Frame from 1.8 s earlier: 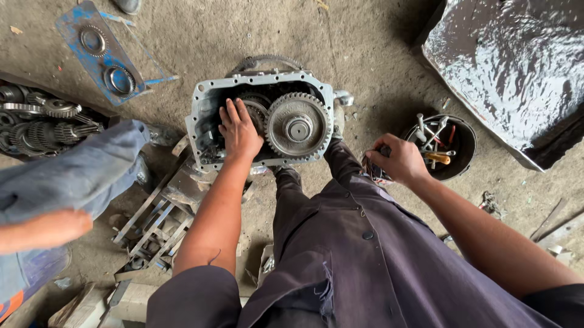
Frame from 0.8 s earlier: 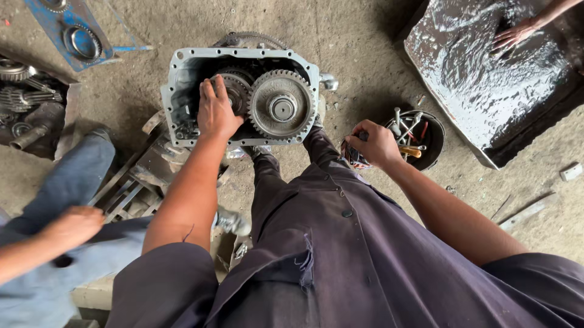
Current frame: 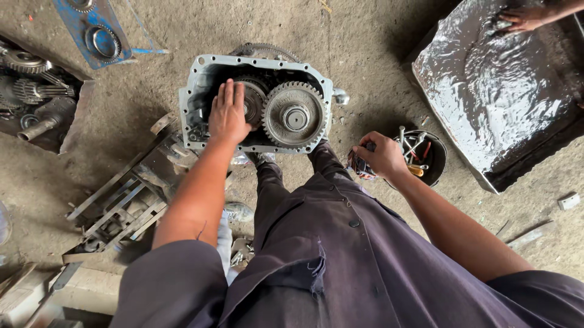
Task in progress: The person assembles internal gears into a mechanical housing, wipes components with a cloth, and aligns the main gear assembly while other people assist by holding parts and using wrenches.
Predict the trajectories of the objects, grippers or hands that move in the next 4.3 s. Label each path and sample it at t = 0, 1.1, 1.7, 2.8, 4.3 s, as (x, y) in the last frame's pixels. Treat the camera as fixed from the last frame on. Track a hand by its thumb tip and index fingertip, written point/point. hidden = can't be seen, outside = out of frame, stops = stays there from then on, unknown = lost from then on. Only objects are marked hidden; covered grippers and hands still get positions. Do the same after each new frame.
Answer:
crumpled blue-purple cloth: (361, 162) (355, 164) (296, 157) (167, 233) (180, 210)
left hand: (250, 126)/(239, 82) (222, 103)/(253, 80) (284, 170)/(272, 133) (166, 223)/(168, 227) (180, 200)/(183, 208)
right hand: (354, 149)/(364, 145) (347, 152)/(359, 146) (303, 146)/(301, 142) (298, 153)/(315, 132) (283, 136)/(297, 101)

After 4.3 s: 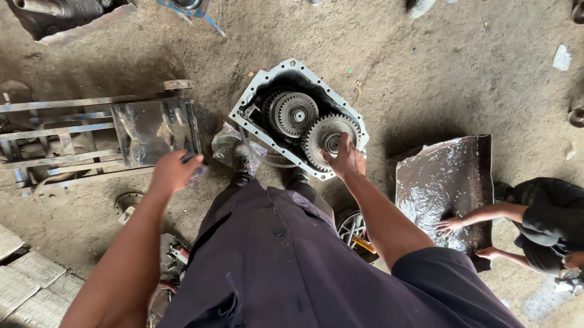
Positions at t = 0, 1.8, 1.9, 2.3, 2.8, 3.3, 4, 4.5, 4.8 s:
crumpled blue-purple cloth: (193, 166) hidden (248, 80) (248, 80) (216, 171) (185, 258) (183, 208) (233, 104) (237, 56)
right hand: (321, 154)/(345, 136) (317, 146)/(331, 123) (319, 146)/(329, 122) (318, 146)/(334, 125) (316, 146)/(332, 121) (320, 148)/(343, 126) (374, 173)/(378, 177) (351, 189)/(349, 196) (321, 177)/(322, 179)

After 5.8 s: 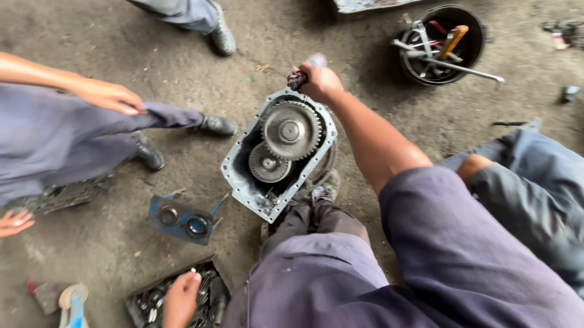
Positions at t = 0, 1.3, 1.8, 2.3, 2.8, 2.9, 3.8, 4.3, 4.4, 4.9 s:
crumpled blue-purple cloth: (304, 73) (283, 193) (235, 191) (235, 131) (294, 86) (294, 87) (222, 186) (240, 188) (248, 196) (258, 210)
left hand: (199, 274)/(194, 271) (152, 175)/(152, 171) (228, 210)/(241, 191) (233, 115)/(236, 118) (292, 91)/(299, 82) (288, 92)/(293, 82) (215, 187)/(225, 175) (236, 201)/(247, 198) (239, 210)/(252, 207) (244, 220)/(256, 218)
right hand: (301, 84)/(301, 72) (278, 213)/(279, 202) (232, 210)/(228, 199) (309, 172)/(312, 175) (303, 162)/(309, 171) stops

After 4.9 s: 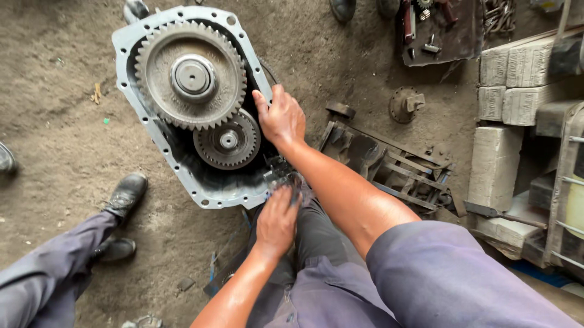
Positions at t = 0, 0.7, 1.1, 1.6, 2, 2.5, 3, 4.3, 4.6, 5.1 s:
crumpled blue-purple cloth: (288, 187) (185, 145) (198, 41) (200, 49) (201, 46) (199, 51) (197, 41) (194, 51) (197, 50) (199, 49)
left hand: (291, 210)/(296, 195) (166, 142)/(161, 130) (193, 38)/(179, 28) (203, 57)/(193, 54) (200, 60)/(192, 56) (201, 59)/(194, 54) (209, 50)/(193, 44) (199, 56)/(191, 65) (202, 60)/(197, 62) (204, 56)/(195, 54)
right hand: (255, 93)/(274, 95) (258, 91)/(274, 92) (273, 87)/(275, 94) (268, 90)/(281, 92) (274, 87)/(283, 89) (276, 88)/(283, 86) (271, 88)/(274, 91) outside/(477, 13) outside outside/(417, 4)

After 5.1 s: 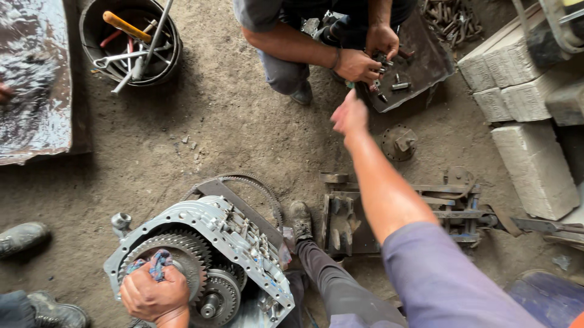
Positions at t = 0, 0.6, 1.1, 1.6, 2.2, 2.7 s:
right hand: (351, 94)/(342, 107) (341, 151)/(333, 169) (416, 75)/(404, 90) (268, 197)/(266, 202) (229, 254)/(239, 239) (226, 252)/(243, 250)

